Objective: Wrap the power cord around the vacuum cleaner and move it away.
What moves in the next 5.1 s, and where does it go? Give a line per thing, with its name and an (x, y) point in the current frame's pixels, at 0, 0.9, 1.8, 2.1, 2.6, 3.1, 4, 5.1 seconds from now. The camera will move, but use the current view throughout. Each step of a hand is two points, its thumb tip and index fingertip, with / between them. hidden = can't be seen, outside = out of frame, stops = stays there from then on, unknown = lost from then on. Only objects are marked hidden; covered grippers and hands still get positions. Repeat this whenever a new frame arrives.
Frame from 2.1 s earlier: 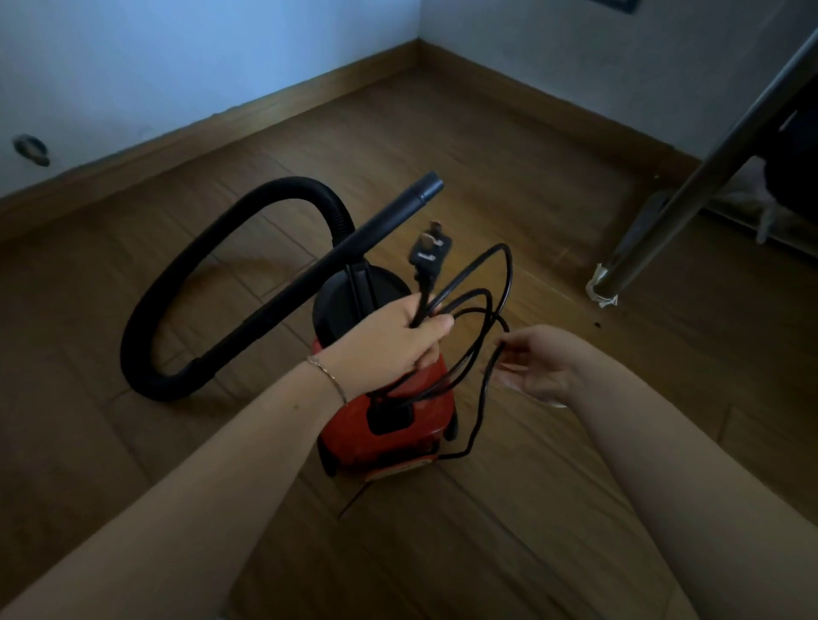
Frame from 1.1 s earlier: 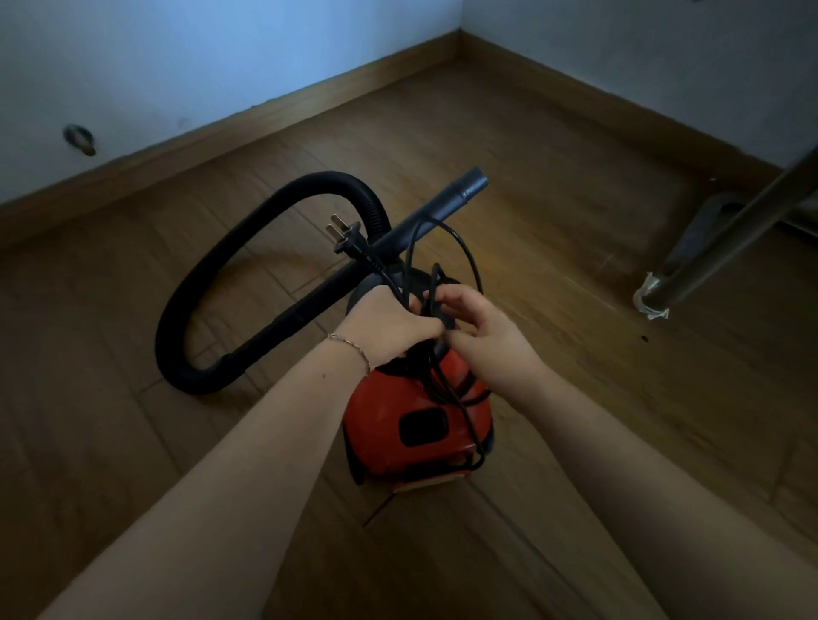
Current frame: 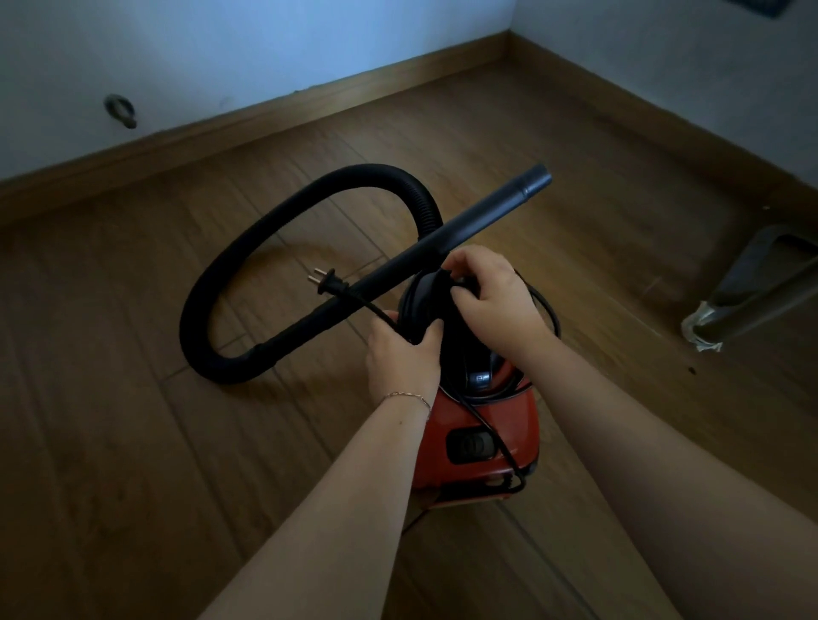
red and black vacuum cleaner: (473, 396) (473, 396) (459, 428) (461, 428) (463, 426) (464, 429) (477, 444) outside
black power cord: (463, 326) (457, 322) (486, 350) (490, 350) (501, 347) (510, 359) (512, 371) outside
black vacuum hose with wand: (383, 279) (383, 279) (383, 279) (383, 279) (386, 295) (378, 323) (413, 326) (558, 369)
left hand: (439, 315)/(402, 316) (416, 314)/(386, 318) (401, 314)/(404, 345) (425, 302)/(422, 312) (392, 303)/(395, 286) (379, 324)/(359, 329) (415, 296)/(428, 348) (665, 258)/(652, 336)
right hand: (458, 286)/(439, 268) (443, 280)/(421, 253) (413, 374)/(460, 286) (418, 349)/(467, 270) (422, 349)/(469, 277) (447, 349)/(495, 258) (438, 340)/(450, 341) (681, 347)/(729, 407)

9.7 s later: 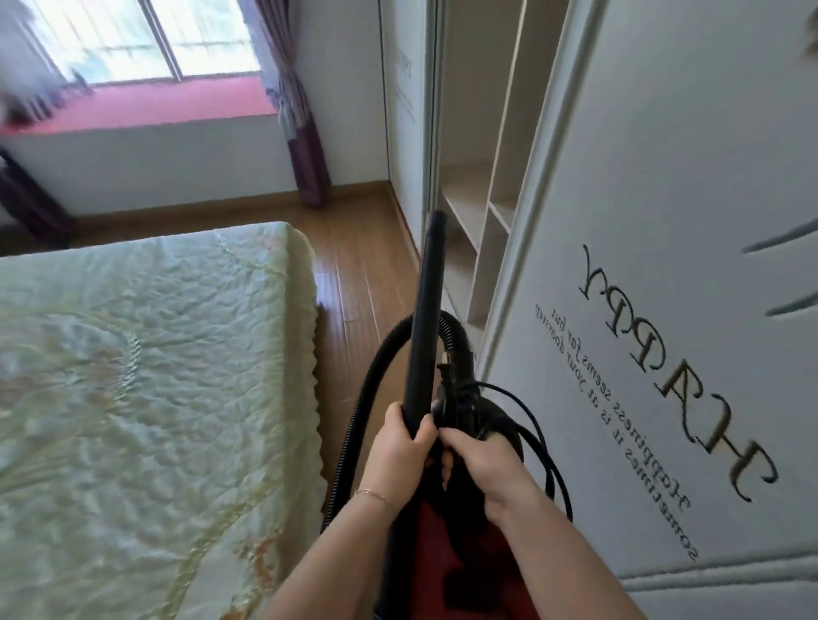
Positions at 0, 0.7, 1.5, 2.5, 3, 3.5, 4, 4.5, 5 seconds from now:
red and black vacuum cleaner: (473, 524) (395, 294) (380, 191) (372, 215) (377, 261) stops
black power cord: (514, 447) (412, 247) (386, 160) (376, 194) (380, 244) (379, 250) stops
black vacuum hose with wand: (414, 428) (354, 253) (351, 171) (352, 199) (359, 241) (361, 248) stops
left hand: (430, 413)/(424, 417) (363, 245)/(359, 248) (357, 163)/(354, 167) (357, 193)/(355, 197) (363, 237)/(362, 239) (365, 244)/(361, 245) (365, 242)/(362, 246) (359, 248)/(356, 246) (360, 248)/(354, 243)
right hand: (433, 433)/(432, 441) (368, 255)/(365, 256) (360, 170)/(361, 170) (358, 202)/(358, 200) (363, 248)/(364, 246) (365, 250)/(364, 252) (364, 249)/(363, 252) (367, 245)/(377, 253) (372, 250)/(373, 252)

